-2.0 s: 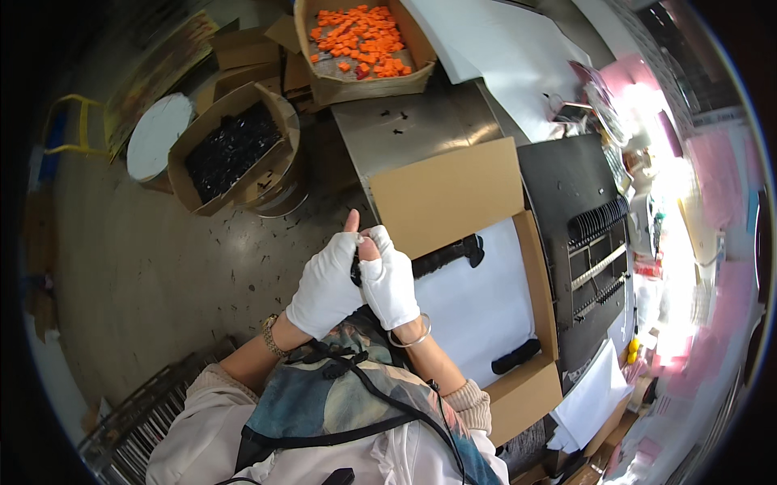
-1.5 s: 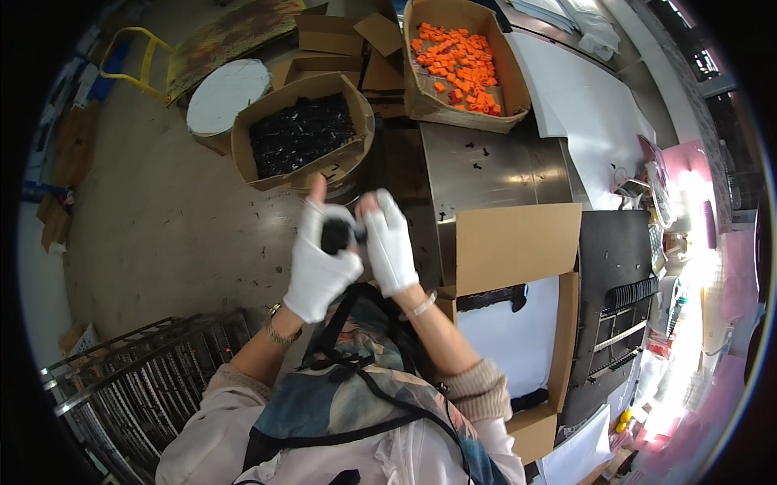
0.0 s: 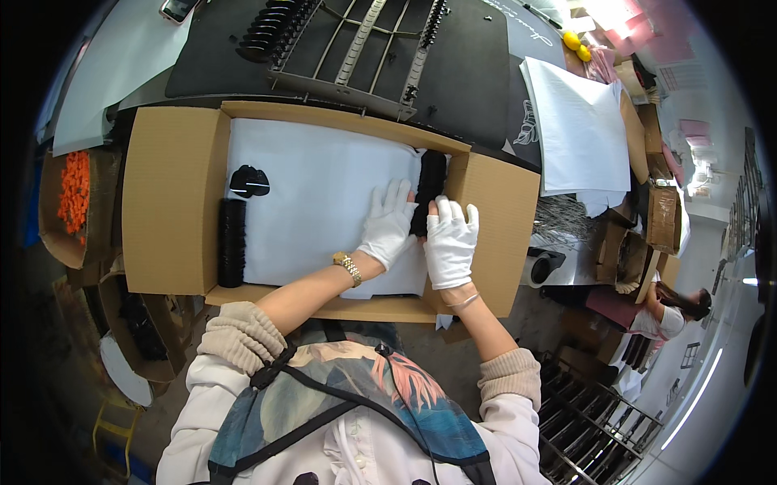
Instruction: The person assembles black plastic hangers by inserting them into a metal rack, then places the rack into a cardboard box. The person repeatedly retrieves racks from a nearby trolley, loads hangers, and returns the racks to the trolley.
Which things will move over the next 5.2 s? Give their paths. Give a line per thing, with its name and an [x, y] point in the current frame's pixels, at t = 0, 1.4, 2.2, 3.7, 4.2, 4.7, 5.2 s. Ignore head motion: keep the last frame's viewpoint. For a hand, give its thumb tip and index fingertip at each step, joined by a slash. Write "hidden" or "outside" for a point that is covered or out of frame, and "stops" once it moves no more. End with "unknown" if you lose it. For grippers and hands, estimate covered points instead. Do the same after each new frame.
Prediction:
metal lens rack: [358, 46] [358, 46] [358, 46] [374, 22] [373, 29] stops
stack of black lenses: [267, 27] [267, 27] [267, 27] [309, 28] [307, 31] [292, 42] [278, 49]
small bunch of black lenses: [249, 182] [243, 179] [233, 200] stops
left hand: [414, 238]/[409, 196] [252, 213]/[244, 196] [255, 233]/[246, 219] outside outside [324, 6]/[318, 12] [312, 27]/[301, 34]
right hand: [432, 229]/[436, 205] [260, 193]/[263, 190] [265, 188]/[257, 178] [347, 51]/[359, 56] [354, 45]/[363, 55] [355, 37]/[365, 47] [265, 67]/[283, 67]

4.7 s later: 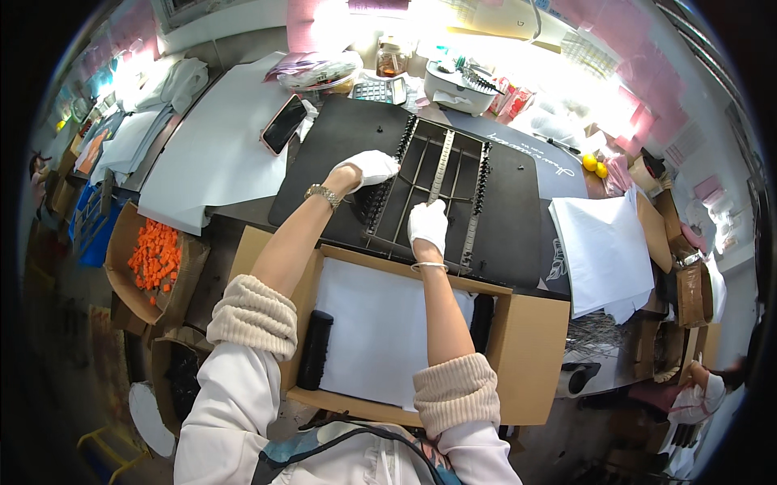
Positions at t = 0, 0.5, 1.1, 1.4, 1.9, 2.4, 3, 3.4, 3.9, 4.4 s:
stack of black lenses: [371, 196] [365, 208] [359, 241] [355, 263] [328, 324] [346, 378] [359, 356] [391, 370] [399, 371] [409, 371]
single dark lens: hidden hidden hidden hidden hidden [375, 311] [385, 340] [408, 362] [428, 374] hidden
left hand: [396, 169]/[391, 170] [390, 190]/[380, 193] [366, 224]/[366, 218] [353, 253]/[356, 242] [316, 311]/[327, 301] [342, 368]/[351, 357] [361, 356]/[365, 331] [385, 368]/[402, 344] [397, 372]/[410, 349] [417, 375]/[420, 351]
right hand: [422, 201]/[429, 208] [357, 223]/[372, 227] [362, 250]/[369, 242] [372, 311]/[371, 301] [360, 241]/[359, 239] [375, 314]/[379, 300] [392, 339]/[395, 332] [417, 373]/[421, 369] [435, 377]/[437, 376] [435, 374]/[431, 369]

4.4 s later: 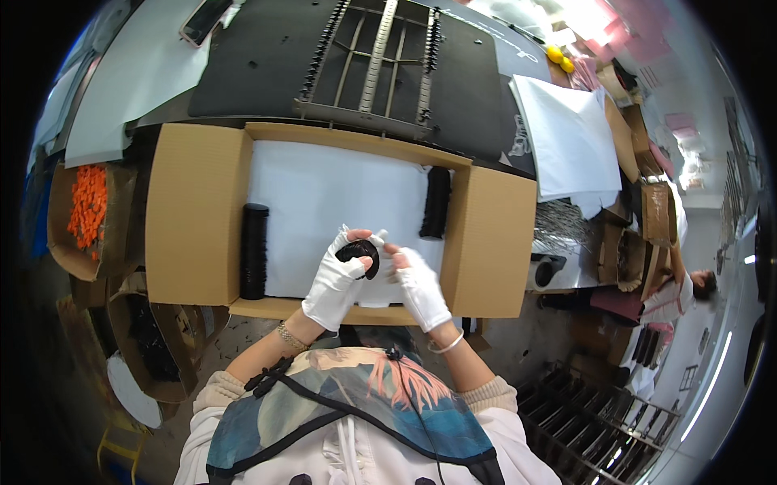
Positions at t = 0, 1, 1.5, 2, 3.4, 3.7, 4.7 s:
metal lens rack: [374, 63] [374, 63] [382, 47] outside [91, 360] [97, 386] [117, 386]
stack of black lenses: [359, 257] [435, 236] hidden hidden hidden hidden hidden
thin metal rod: hidden hidden hidden hidden [95, 220] [101, 263] [216, 241]
left hand: [370, 261]/[371, 232] [430, 231]/[426, 214] [355, 199]/[357, 182] [352, 36]/[356, 49] [113, 380]/[113, 384] [106, 398]/[107, 400] [123, 404]/[117, 395]
right hand: [391, 259]/[386, 255] [440, 252]/[447, 230] [373, 61]/[368, 74] outside/[409, 1] [98, 153]/[98, 157] [111, 228]/[117, 217] [265, 303]/[264, 299]

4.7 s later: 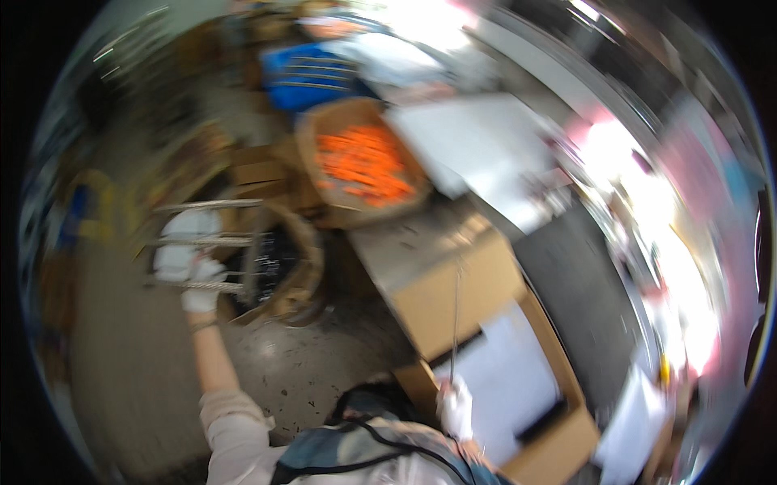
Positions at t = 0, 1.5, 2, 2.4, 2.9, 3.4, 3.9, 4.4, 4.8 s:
metal lens rack: [206, 246] outside [271, 478] hidden hidden hidden hidden hidden hidden
metal lens rack: hidden hidden hidden [270, 484] [269, 458] outside outside outside [615, 332]
left hand: [191, 257]/[199, 249] outside [310, 475]/[314, 474] [304, 467]/[306, 465] [314, 458]/[314, 455] outside [459, 397]/[452, 395] [540, 359]/[539, 382] [573, 320]/[577, 309]
right hand: [445, 385]/[439, 381] outside [260, 469]/[255, 458] [265, 475]/[265, 476] [270, 463]/[265, 456] outside outside outside [641, 357]/[632, 348]

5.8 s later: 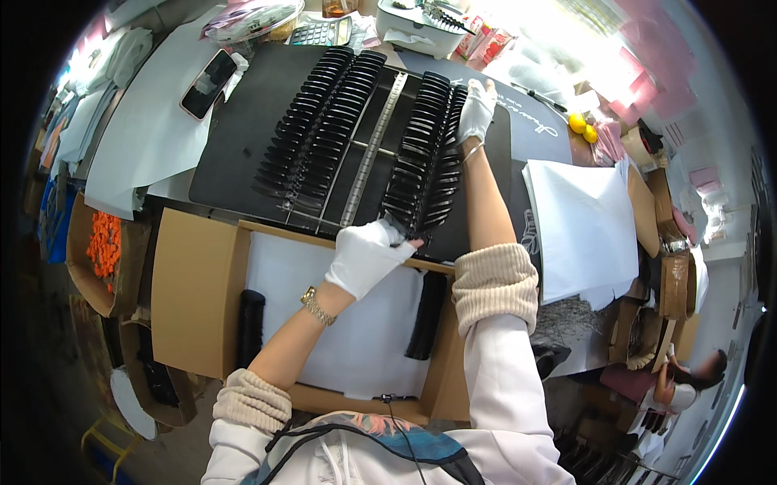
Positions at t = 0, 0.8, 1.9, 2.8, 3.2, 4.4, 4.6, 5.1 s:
stack of black lenses: [449, 164] [440, 165] [434, 259] [269, 277] hidden hidden hidden hidden
stack of black lenses: [341, 124] [341, 124] [341, 124] [341, 124] [341, 124] [376, 130] [355, 146] [325, 169]
left hand: [417, 245]/[392, 247] [418, 239]/[385, 245] [409, 247]/[380, 230] [158, 328]/[164, 306] [283, 207]/[280, 187] [327, 185]/[323, 183] [324, 185]/[320, 183] [300, 186]/[314, 168]
right hand: [470, 83]/[479, 79] [446, 83]/[449, 95] [433, 236]/[432, 227] [282, 243]/[277, 238] [343, 181]/[360, 157] [358, 71]/[374, 85] [328, 118]/[345, 130] [314, 184]/[322, 174]

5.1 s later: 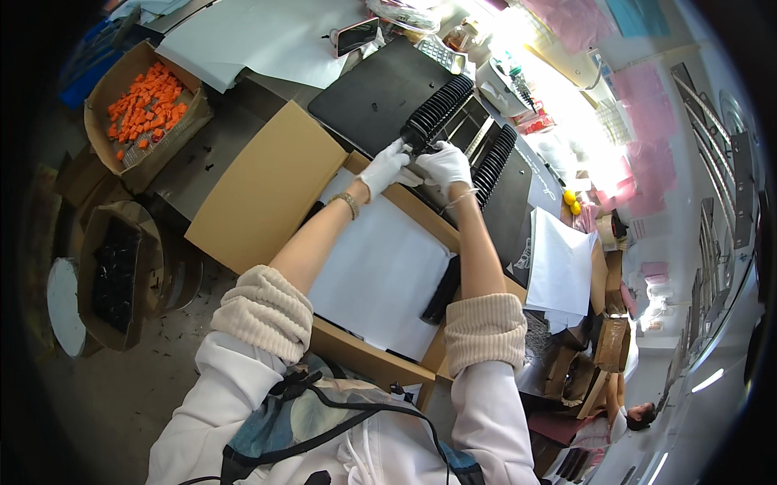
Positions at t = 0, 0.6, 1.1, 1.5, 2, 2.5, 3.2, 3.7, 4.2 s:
stack of black lenses: [421, 150] [390, 239] [339, 199] hidden hidden hidden hidden hidden hidden
stack of black lenses: [493, 164] [493, 164] [493, 164] [493, 164] [493, 164] [487, 169] [468, 188] [460, 198] [454, 202]
left hand: [413, 152]/[418, 146] [389, 234]/[380, 203] [302, 211]/[292, 186] [328, 189]/[336, 176] [489, 176]/[495, 156] [526, 130]/[507, 132] [501, 167]/[483, 158] [485, 199]/[474, 189] [472, 189]/[471, 192]
right hand: [422, 156]/[426, 153] [397, 211]/[384, 205] [342, 194]/[352, 180] [346, 173]/[346, 168] [450, 202]/[457, 199] [446, 209]/[454, 203] [446, 201]/[450, 200] [464, 182]/[463, 169] [456, 190]/[474, 197]

